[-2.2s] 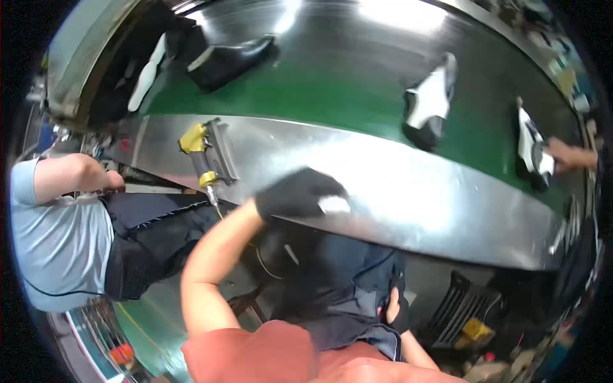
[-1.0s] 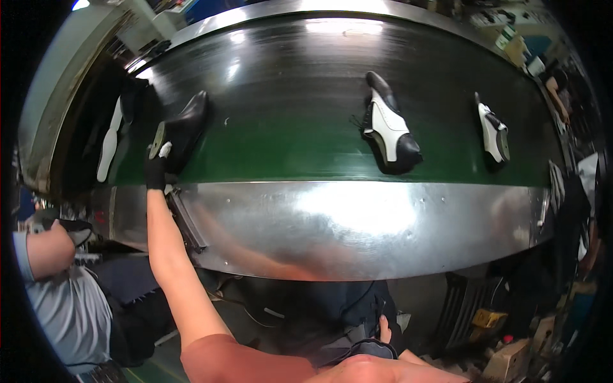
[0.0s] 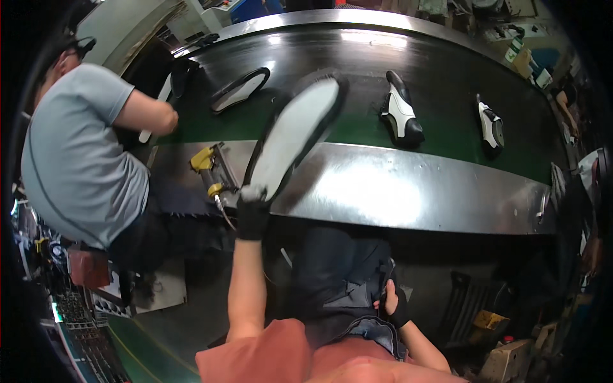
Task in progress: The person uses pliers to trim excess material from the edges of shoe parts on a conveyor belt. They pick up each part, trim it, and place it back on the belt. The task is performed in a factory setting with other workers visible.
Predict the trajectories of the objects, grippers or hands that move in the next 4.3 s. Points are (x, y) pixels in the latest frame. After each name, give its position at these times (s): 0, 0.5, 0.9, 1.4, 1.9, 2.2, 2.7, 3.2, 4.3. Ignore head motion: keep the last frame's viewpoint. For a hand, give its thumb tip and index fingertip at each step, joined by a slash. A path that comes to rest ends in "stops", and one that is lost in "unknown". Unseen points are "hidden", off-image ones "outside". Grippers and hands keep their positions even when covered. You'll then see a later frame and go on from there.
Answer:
black ankle boot with white insole: (292, 136) (347, 321) (349, 332) (349, 334) (341, 325) (352, 303) (358, 294) (360, 293) (359, 281)
metal lasting pliers: (388, 282) (387, 261) (364, 285) (352, 302) (363, 342) (383, 263) (379, 247) (368, 293) (375, 311)
left hand: (252, 186)/(251, 175) (357, 325)/(368, 307) (339, 321)/(343, 299) (339, 326)/(345, 315) (337, 290)/(345, 283) (345, 274)/(352, 265) (347, 294)/(335, 272) (342, 304)/(342, 285) (355, 304)/(345, 287)
right hand: (391, 280)/(377, 289) (379, 279)/(376, 274) (348, 323)/(355, 291) (340, 332)/(346, 300) (346, 345)/(359, 330) (368, 287)/(378, 285) (375, 265)/(386, 259) (380, 300)/(392, 301) (382, 324)/(387, 325)

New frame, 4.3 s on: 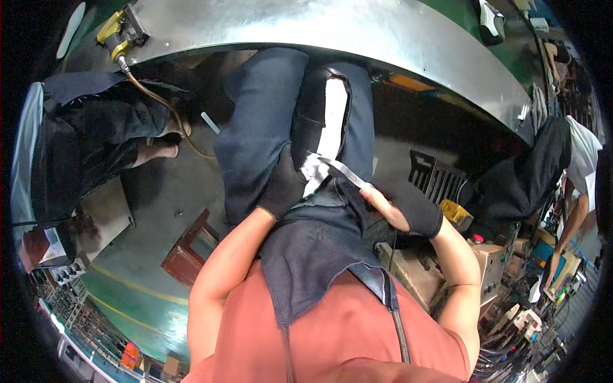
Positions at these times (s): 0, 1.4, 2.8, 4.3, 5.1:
black ankle boot with white insole: (324, 129) (314, 107) (305, 117) outside outside
metal lasting pliers: (349, 175) (346, 159) (355, 163) (359, 132) (372, 145)
left hand: (317, 167)/(302, 145) (304, 142)/(297, 121) (319, 98)/(320, 90) unknown
right hand: (362, 193)/(365, 198) (356, 171)/(372, 174) (368, 180)/(375, 177) (363, 123)/(351, 148) (376, 145)/(359, 158)

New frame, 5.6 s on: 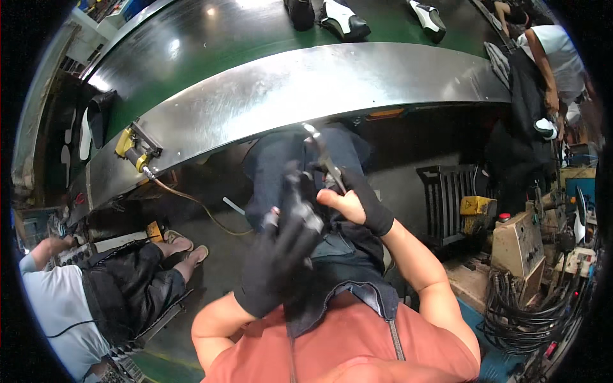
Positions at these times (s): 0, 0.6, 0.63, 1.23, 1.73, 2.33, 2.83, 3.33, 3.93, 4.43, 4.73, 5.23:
black ankle boot with white insole: (305, 225) (307, 236) (307, 237) (303, 226) (307, 204) (319, 199) (313, 201) (321, 197) (299, 195) (334, 176) (325, 172) (311, 178)
metal lasting pliers: (326, 159) (302, 201) (301, 202) (332, 241) (339, 176) (343, 205) (313, 196) (323, 232) (374, 219) (338, 209) (355, 207) (334, 212)
left hand: (306, 259)/(320, 225) (298, 234)/(300, 221) (296, 233)/(298, 221) (284, 194)/(298, 190) (302, 209)/(281, 191) (310, 196)/(295, 183) (310, 211)/(288, 191) (327, 234)/(318, 222) (303, 188)/(278, 156) (330, 221)/(306, 196) (318, 194)/(293, 180) (297, 191)/(290, 179)
right hand: (319, 196)/(326, 187) (306, 240)/(300, 209) (305, 240)/(299, 209) (330, 250)/(325, 221) (348, 191)/(354, 200) (345, 199)/(362, 215) (330, 207)/(339, 204) (332, 234)/(335, 229) (383, 233)/(386, 241) (345, 215)/(362, 209) (352, 202)/(369, 208) (341, 222)/(349, 218)

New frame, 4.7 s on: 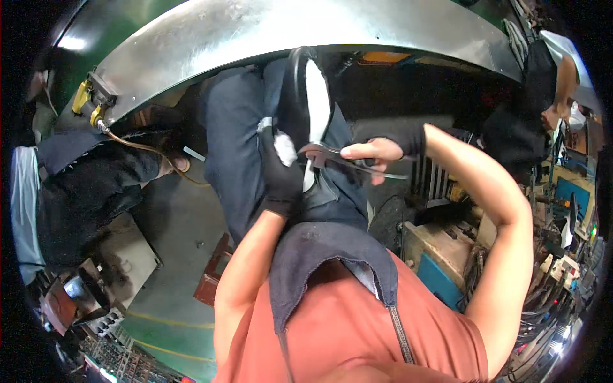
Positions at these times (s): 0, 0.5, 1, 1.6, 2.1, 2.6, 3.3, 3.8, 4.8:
black ankle boot with white insole: (306, 115) (289, 121) (305, 119) (289, 126) outside outside stops
metal lasting pliers: (343, 161) (316, 165) (314, 124) (333, 173) (320, 150) (316, 131) (309, 138) (319, 131) (321, 122)
left hand: (297, 140)/(267, 123) (271, 136)/(264, 122) (310, 144)/(280, 113) (296, 166)/(273, 116) (223, 7)/(242, 1) (255, 176)/(256, 183) (250, 184)/(247, 203) (252, 176)/(249, 197) (250, 169)/(250, 188)
right hand: (340, 154)/(359, 163) (325, 178)/(334, 172) (334, 157)/(345, 139) (343, 188)/(345, 184) (324, 159)/(320, 173) (318, 131)/(323, 156) (312, 142)/(315, 149) (320, 137)/(320, 136) (325, 127)/(323, 140)

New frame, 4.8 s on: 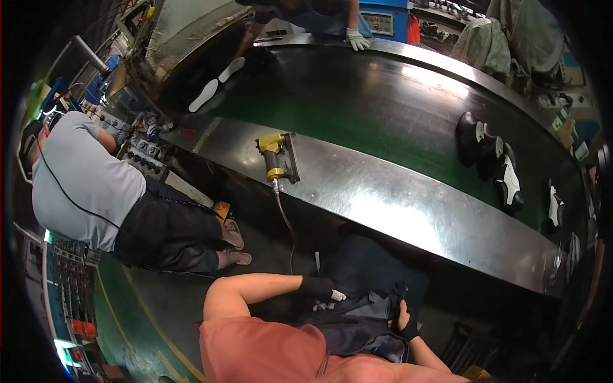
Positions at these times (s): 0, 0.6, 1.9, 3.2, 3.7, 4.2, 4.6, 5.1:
metal lasting pliers: (400, 295) (421, 265) (448, 229) stops
left hand: (344, 298)/(332, 308) (340, 298)/(341, 300) (336, 301)/(324, 307) (336, 303)/(319, 302) (340, 305)/(323, 306) (352, 298)/(343, 296) (371, 270)/(381, 254) (360, 263)/(371, 254)
right hand: (402, 301)/(393, 308) (419, 273)/(422, 272) outside/(202, 366) (253, 380)/(244, 371) (320, 327)/(318, 330) (407, 304)/(423, 299) (409, 277)/(423, 275) (398, 270)/(405, 274)

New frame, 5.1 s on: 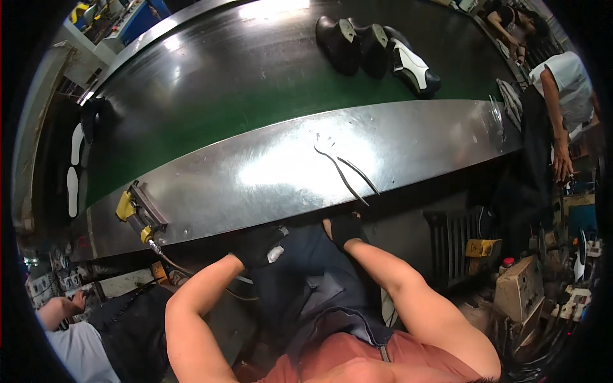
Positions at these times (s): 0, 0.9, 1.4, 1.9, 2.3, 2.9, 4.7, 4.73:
black ankle boot with white insole: hidden hidden hidden hidden (131, 118) (131, 118) (166, 92) (173, 90)
left hand: (280, 251)/(284, 234) (272, 276)/(281, 257) (282, 304)/(287, 288) (273, 288)/(273, 271) (270, 283)/(271, 266) (273, 280)/(274, 263) (176, 127)/(151, 116) (179, 122)/(155, 114)
right hand: (325, 222)/(336, 219) (309, 225)/(314, 220) (303, 238)/(312, 222) (311, 225)/(319, 213) (312, 220)/(323, 209) (313, 221)/(322, 207) (306, 226)/(309, 221) (306, 227)/(309, 222)

